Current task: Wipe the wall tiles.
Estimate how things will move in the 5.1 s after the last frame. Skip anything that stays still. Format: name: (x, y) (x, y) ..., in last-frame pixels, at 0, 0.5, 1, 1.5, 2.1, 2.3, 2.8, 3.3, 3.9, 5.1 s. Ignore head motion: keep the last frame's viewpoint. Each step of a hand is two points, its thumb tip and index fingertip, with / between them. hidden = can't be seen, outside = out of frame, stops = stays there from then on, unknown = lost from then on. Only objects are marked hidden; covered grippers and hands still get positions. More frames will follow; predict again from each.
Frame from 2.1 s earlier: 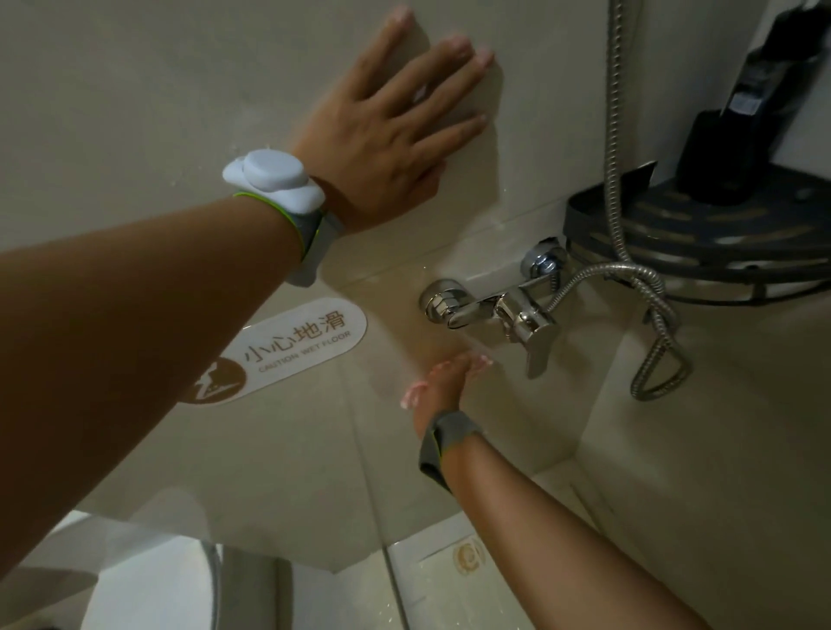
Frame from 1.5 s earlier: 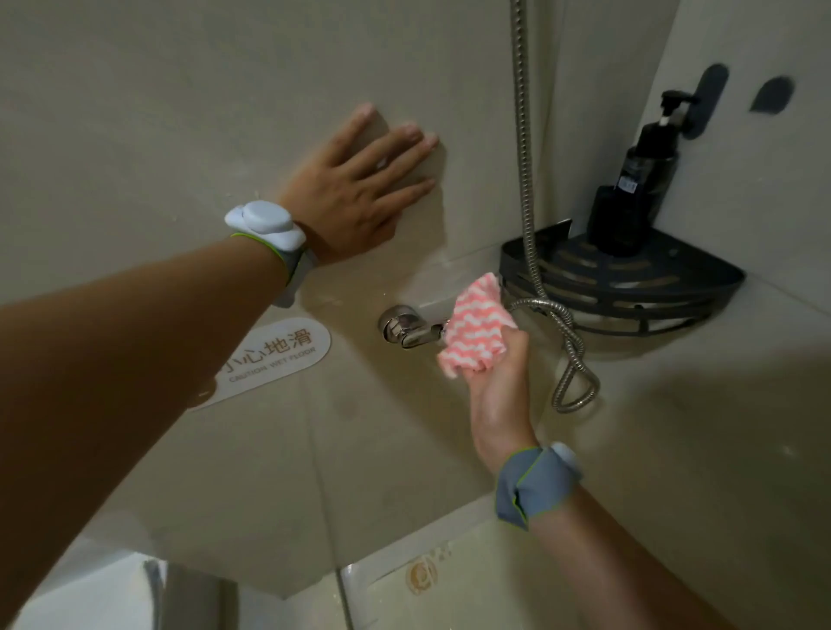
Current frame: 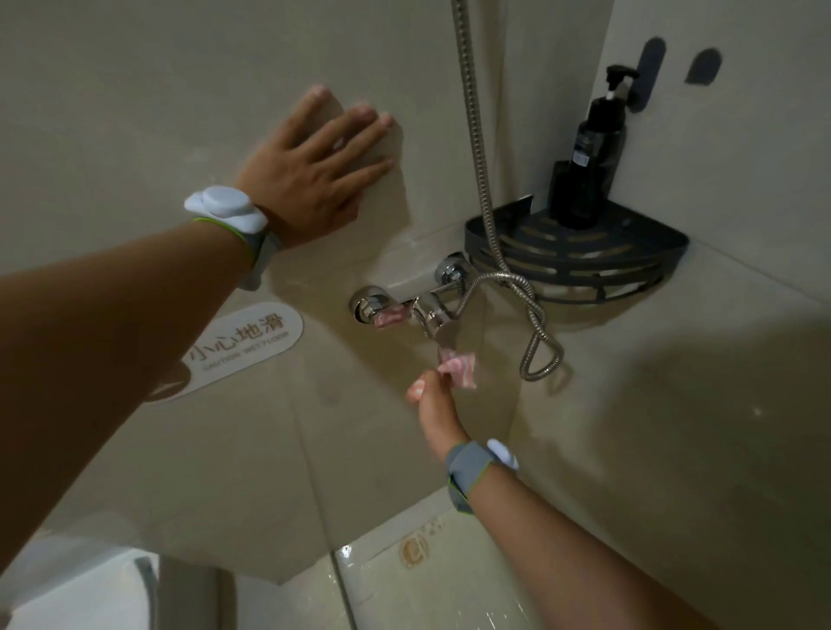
pink and white striped cloth: (452, 372) (470, 341) (418, 301) (421, 274) (447, 260) (453, 261) (446, 262) (396, 279) (368, 304) (404, 307)
right hand: (428, 379)/(418, 387) (439, 321)/(422, 324) (411, 322)/(428, 286) (472, 268)/(427, 252) (449, 271)/(455, 260) (444, 275)/(462, 266) (460, 272)/(454, 275) (393, 279)/(404, 286) (362, 322)/(373, 309) (423, 296)/(416, 291)

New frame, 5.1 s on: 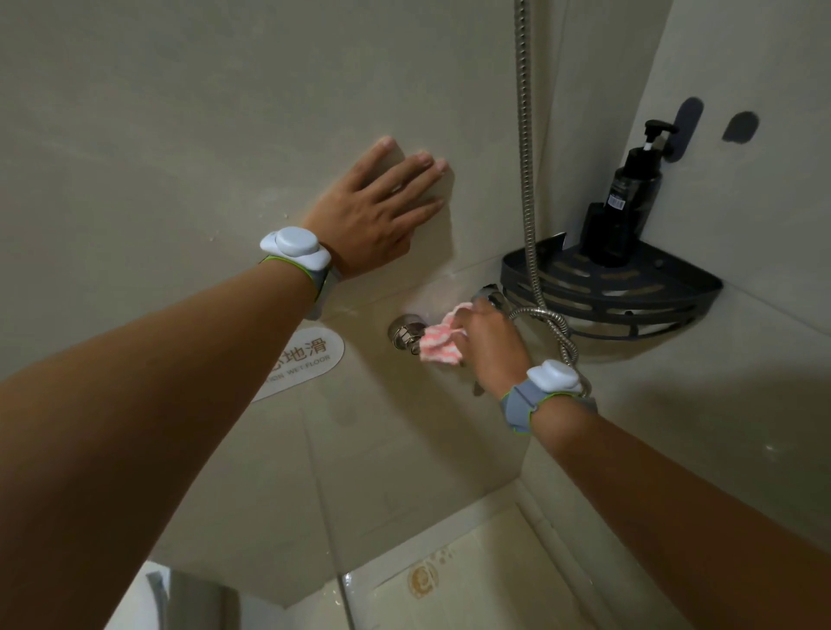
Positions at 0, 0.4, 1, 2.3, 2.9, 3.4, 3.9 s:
pink and white striped cloth: (444, 338) (470, 343) (462, 345) (421, 328) (241, 219) (234, 293) (455, 222)
left hand: (405, 217)/(434, 187) (407, 219)/(433, 188) (407, 221)/(432, 190) (429, 264)/(441, 232) (142, 219)/(96, 123) (238, 119)/(212, 22) (248, 143)/(197, 29)
right hand: (463, 328)/(456, 322) (485, 342)/(484, 333) (480, 340)/(481, 338) (436, 313)/(426, 329) (271, 231)/(247, 226) (241, 314)/(226, 271) (466, 237)/(465, 229)

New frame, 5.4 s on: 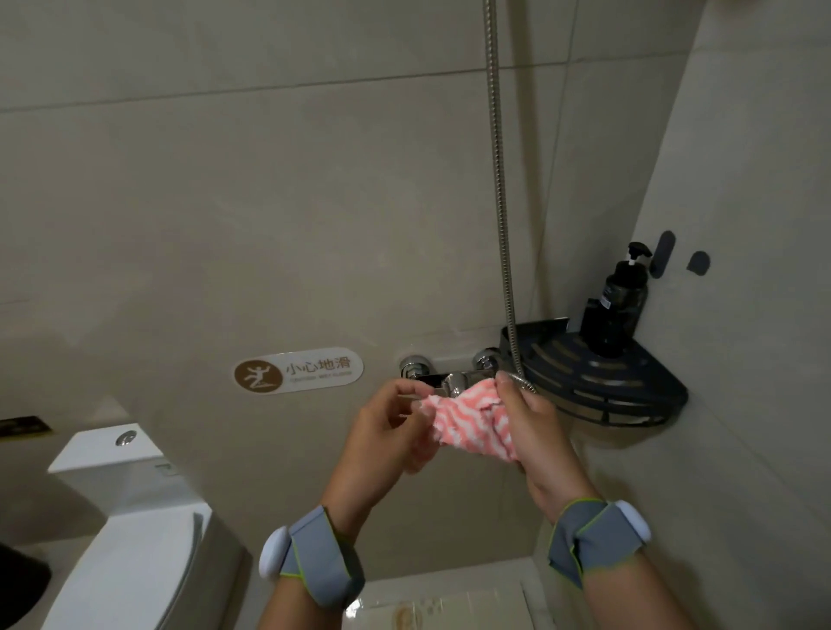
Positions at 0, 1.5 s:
pink and white striped cloth: (471, 421) (589, 392)
left hand: (424, 405)/(431, 401) (608, 346)/(615, 336)
right hand: (498, 373)/(472, 395) (624, 366)/(631, 373)

